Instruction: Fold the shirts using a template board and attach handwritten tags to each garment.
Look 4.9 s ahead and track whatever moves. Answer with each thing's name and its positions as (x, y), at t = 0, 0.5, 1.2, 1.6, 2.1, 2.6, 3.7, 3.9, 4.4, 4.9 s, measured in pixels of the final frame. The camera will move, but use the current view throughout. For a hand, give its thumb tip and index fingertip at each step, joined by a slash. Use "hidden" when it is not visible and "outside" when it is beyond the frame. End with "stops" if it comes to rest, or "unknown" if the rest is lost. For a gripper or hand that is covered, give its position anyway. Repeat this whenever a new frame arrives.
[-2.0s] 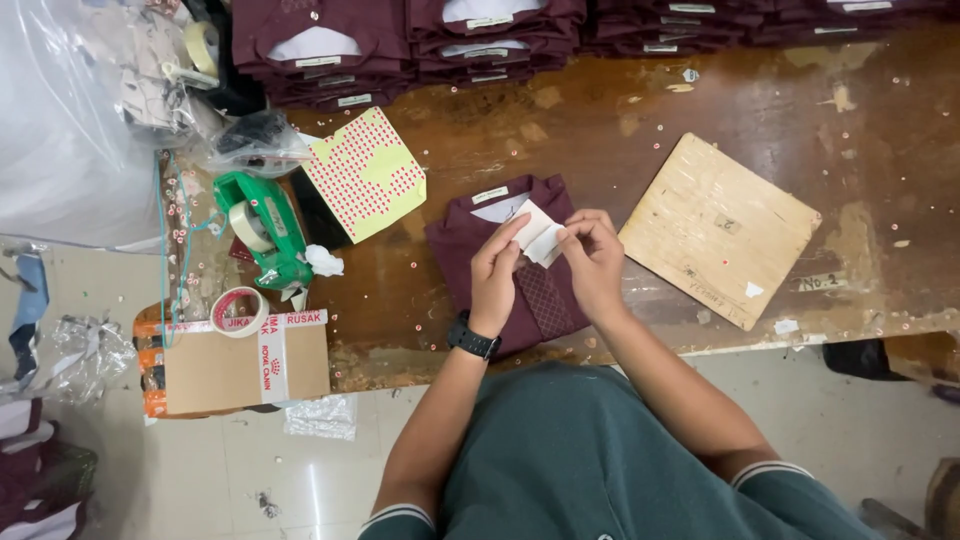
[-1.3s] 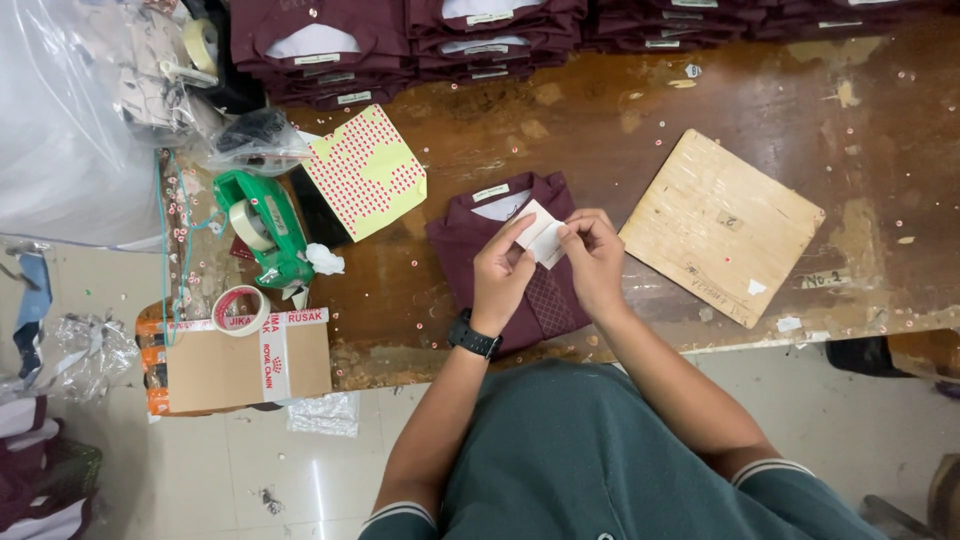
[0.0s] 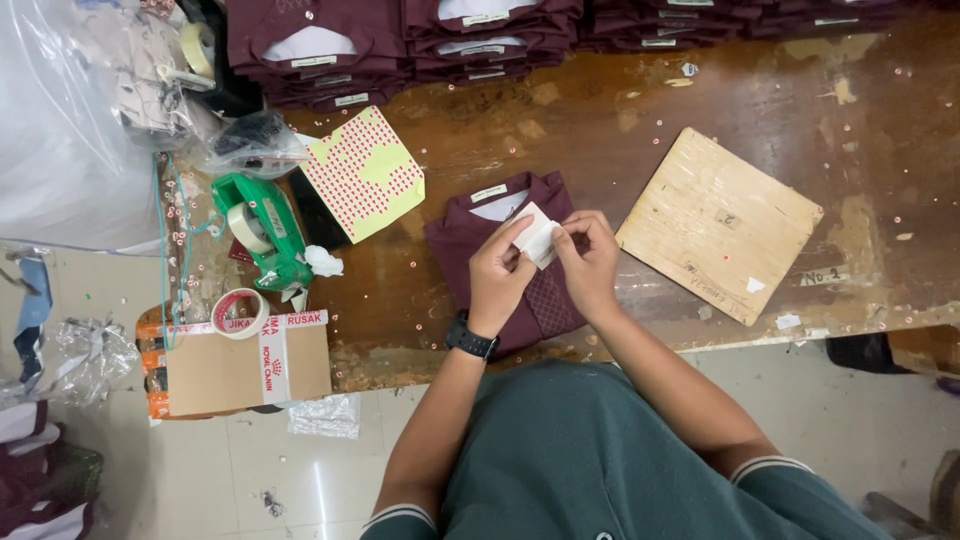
white paper hang tag: (535, 234) (534, 235) (540, 235) (530, 227) (530, 223) (532, 225) (530, 216) (538, 217) (535, 222) (540, 266)
left hand: (522, 258)/(530, 216) (518, 256)/(522, 214) (527, 257)/(533, 213) (544, 248)/(503, 219) (526, 231)/(537, 243) (529, 232)/(539, 241) (533, 248)/(517, 222) (529, 244)/(514, 224) (522, 240)/(517, 234) (516, 266)/(519, 262)
right hand: (556, 226)/(560, 231) (563, 224)/(581, 225) (555, 225)/(555, 240) (553, 226)/(553, 242) (549, 224)/(575, 196) (545, 224)/(549, 216) (551, 222)/(550, 236) (554, 218)/(553, 232) (553, 225)/(553, 241) (566, 236)/(536, 214)

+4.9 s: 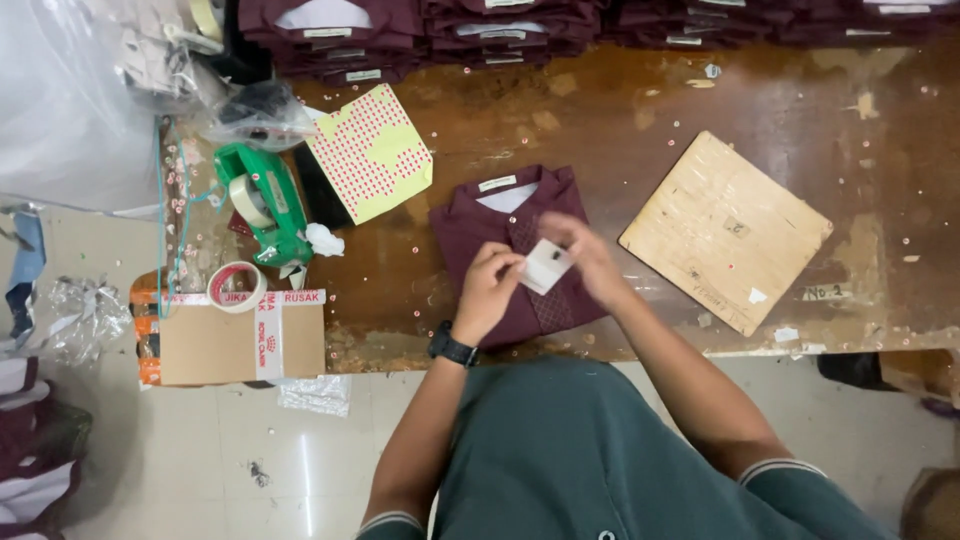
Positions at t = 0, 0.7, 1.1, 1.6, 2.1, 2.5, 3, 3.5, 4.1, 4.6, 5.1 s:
white paper hang tag: (545, 267) (549, 243) (551, 233) (555, 232) (537, 246) (523, 257) (504, 236) stops
left hand: (521, 265)/(524, 261) (491, 189)/(493, 186) (498, 177)/(497, 183) (499, 182)/(500, 185) (487, 162)/(483, 164) (471, 157)/(444, 128) (503, 199)/(509, 169) (502, 195)/(508, 167) (504, 200)/(511, 172) (507, 196)/(499, 176) (498, 252)/(489, 241)
right hand: (574, 239)/(545, 213) (515, 210)/(515, 198) (501, 213)/(499, 211) (504, 197)/(499, 194) (517, 247)/(517, 235) (517, 238)/(517, 231) (510, 206)/(512, 205) (512, 203)/(513, 200) (516, 204)/(515, 202) (513, 199)/(516, 195) (519, 243)/(524, 236)

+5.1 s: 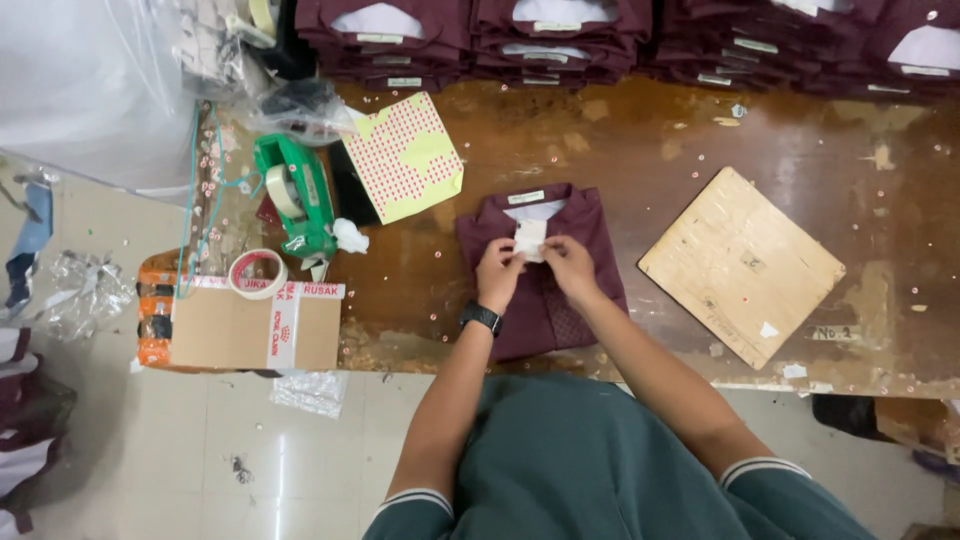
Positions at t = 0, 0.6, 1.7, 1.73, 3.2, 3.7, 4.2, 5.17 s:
white paper hang tag: (530, 240) (536, 241) (536, 241) (536, 241) (536, 241) (550, 236) stops
white marker pen: hidden hidden (485, 139) (507, 155) (585, 290) (615, 256) (597, 239) (587, 245)
left hand: (522, 255)/(513, 243) (466, 316)/(448, 307) (489, 346)/(481, 337) (490, 347)/(482, 339) (528, 282)/(524, 305) (546, 250)/(538, 250) (536, 255)/(530, 257) (535, 256)/(526, 258)
right hand: (543, 249)/(547, 243) (409, 212)/(412, 204) (516, 118)/(510, 97) (539, 133)/(533, 109) (539, 293)/(541, 290) (586, 242)/(584, 239) (557, 238)/(565, 230) (548, 240)/(554, 235)

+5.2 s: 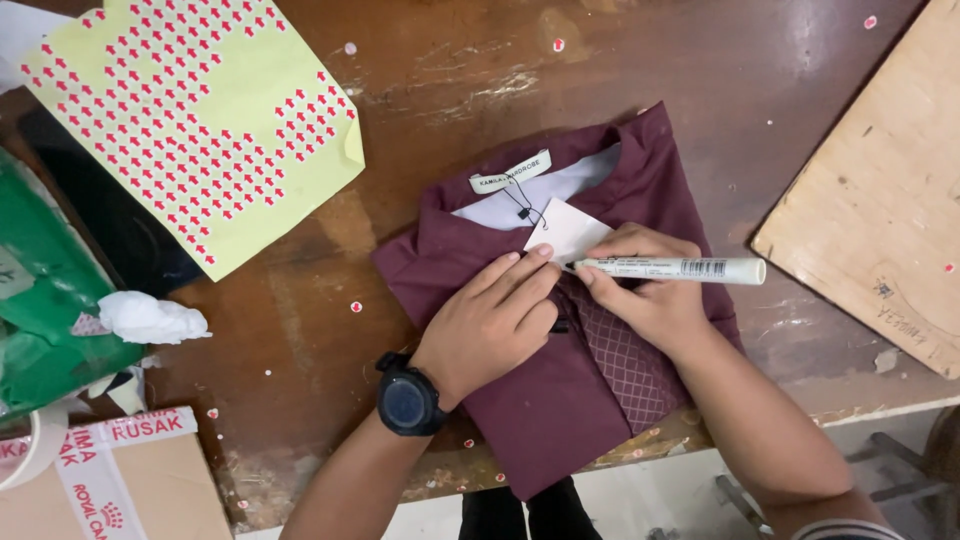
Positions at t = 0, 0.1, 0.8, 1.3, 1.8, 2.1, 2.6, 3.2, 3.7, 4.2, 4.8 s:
white marker pen: (667, 270) (667, 269) (664, 272) (670, 269) (675, 272) (681, 263) (683, 259) (692, 254) (693, 269) (678, 271) (674, 273)
right hand: (577, 272)/(588, 256) (577, 271)/(588, 256) (576, 273)/(585, 256) (581, 262)/(586, 250) (582, 263)/(591, 250) (586, 254)/(597, 243) (591, 247)/(600, 234) (605, 235)/(611, 225) (594, 265)/(607, 252) (582, 271)/(594, 257) (582, 268)/(590, 255)

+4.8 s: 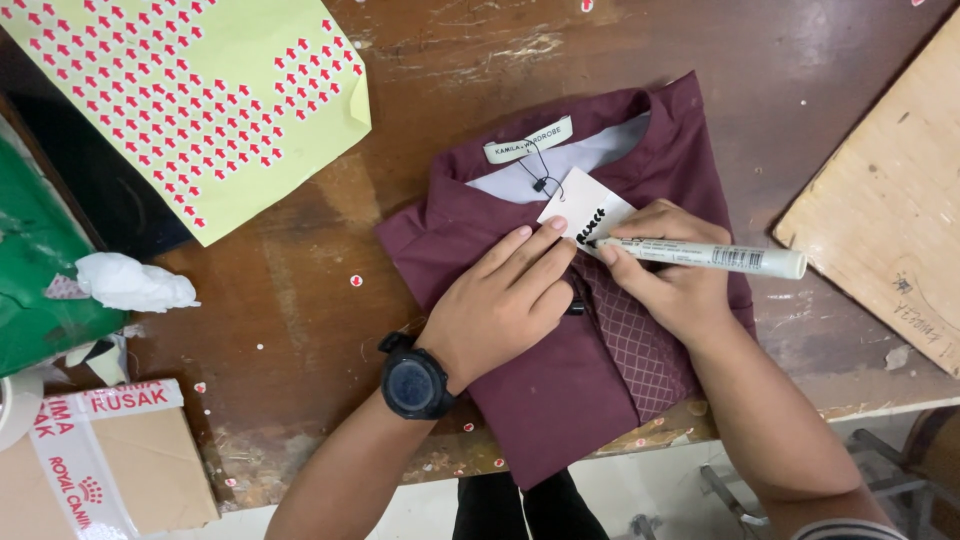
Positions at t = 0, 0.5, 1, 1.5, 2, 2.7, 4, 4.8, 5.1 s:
white paper hang tag: (586, 213) (588, 215) (589, 214) (588, 214) (586, 215) (588, 215) (605, 222) stops
white marker pen: (699, 255) (715, 251) (717, 250) (724, 246) (721, 244) (734, 240) outside hidden hidden
left hand: (571, 291)/(548, 294) (572, 291)/(548, 295) (571, 290)/(549, 296) (572, 289)/(550, 295) (568, 288)/(548, 295) (571, 291)/(550, 292) outside unknown
right hand: (600, 247)/(609, 234) (609, 244)/(622, 231) (613, 239)/(624, 227) (619, 229)/(630, 222) (616, 226)/(630, 218) (634, 217)/(645, 210) outside outside outside

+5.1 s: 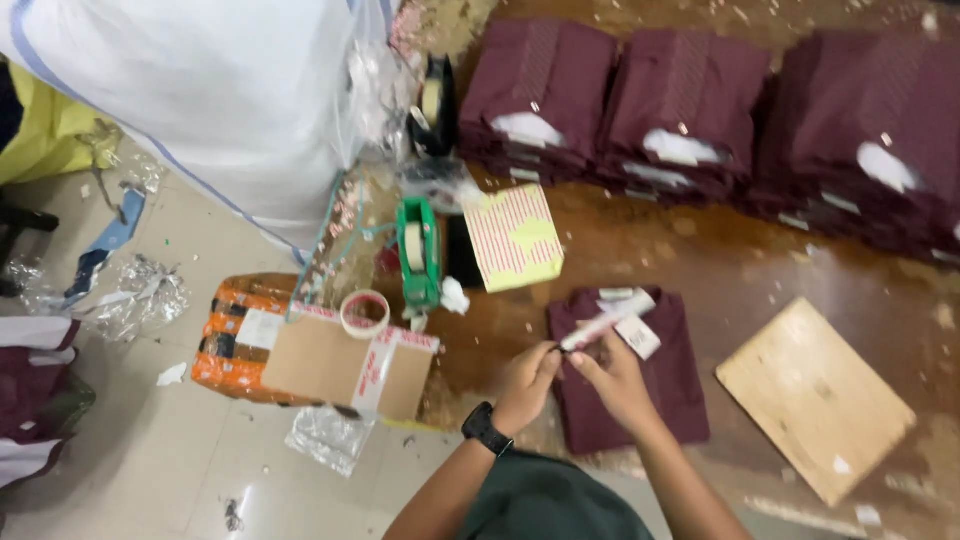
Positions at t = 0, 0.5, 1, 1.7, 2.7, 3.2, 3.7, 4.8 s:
white paper hang tag: (638, 336) (638, 336) (638, 336) (638, 323) (650, 393) (618, 395) (707, 369) (947, 94)
folded maroon shirt: (630, 369) (630, 369) (630, 369) (630, 369) (651, 356) (609, 356) (735, 344) outside
white marker pen: (606, 321) (384, 110) (420, 90) (435, 99) hidden hidden hidden hidden
left hand: (555, 351)/(563, 350) (374, 151)/(368, 153) (414, 104)/(402, 111) (478, 137)/(456, 118) (611, 337)/(602, 322) (597, 404)/(583, 406) (708, 341)/(706, 314) (800, 213)/(795, 195)
right hand: (576, 354)/(580, 324) (540, 287)/(538, 279) (562, 276)/(560, 269) (615, 314)/(615, 310) (710, 424)/(699, 412) (662, 345)/(668, 344) (792, 355)/(786, 316) (899, 245)/(924, 239)

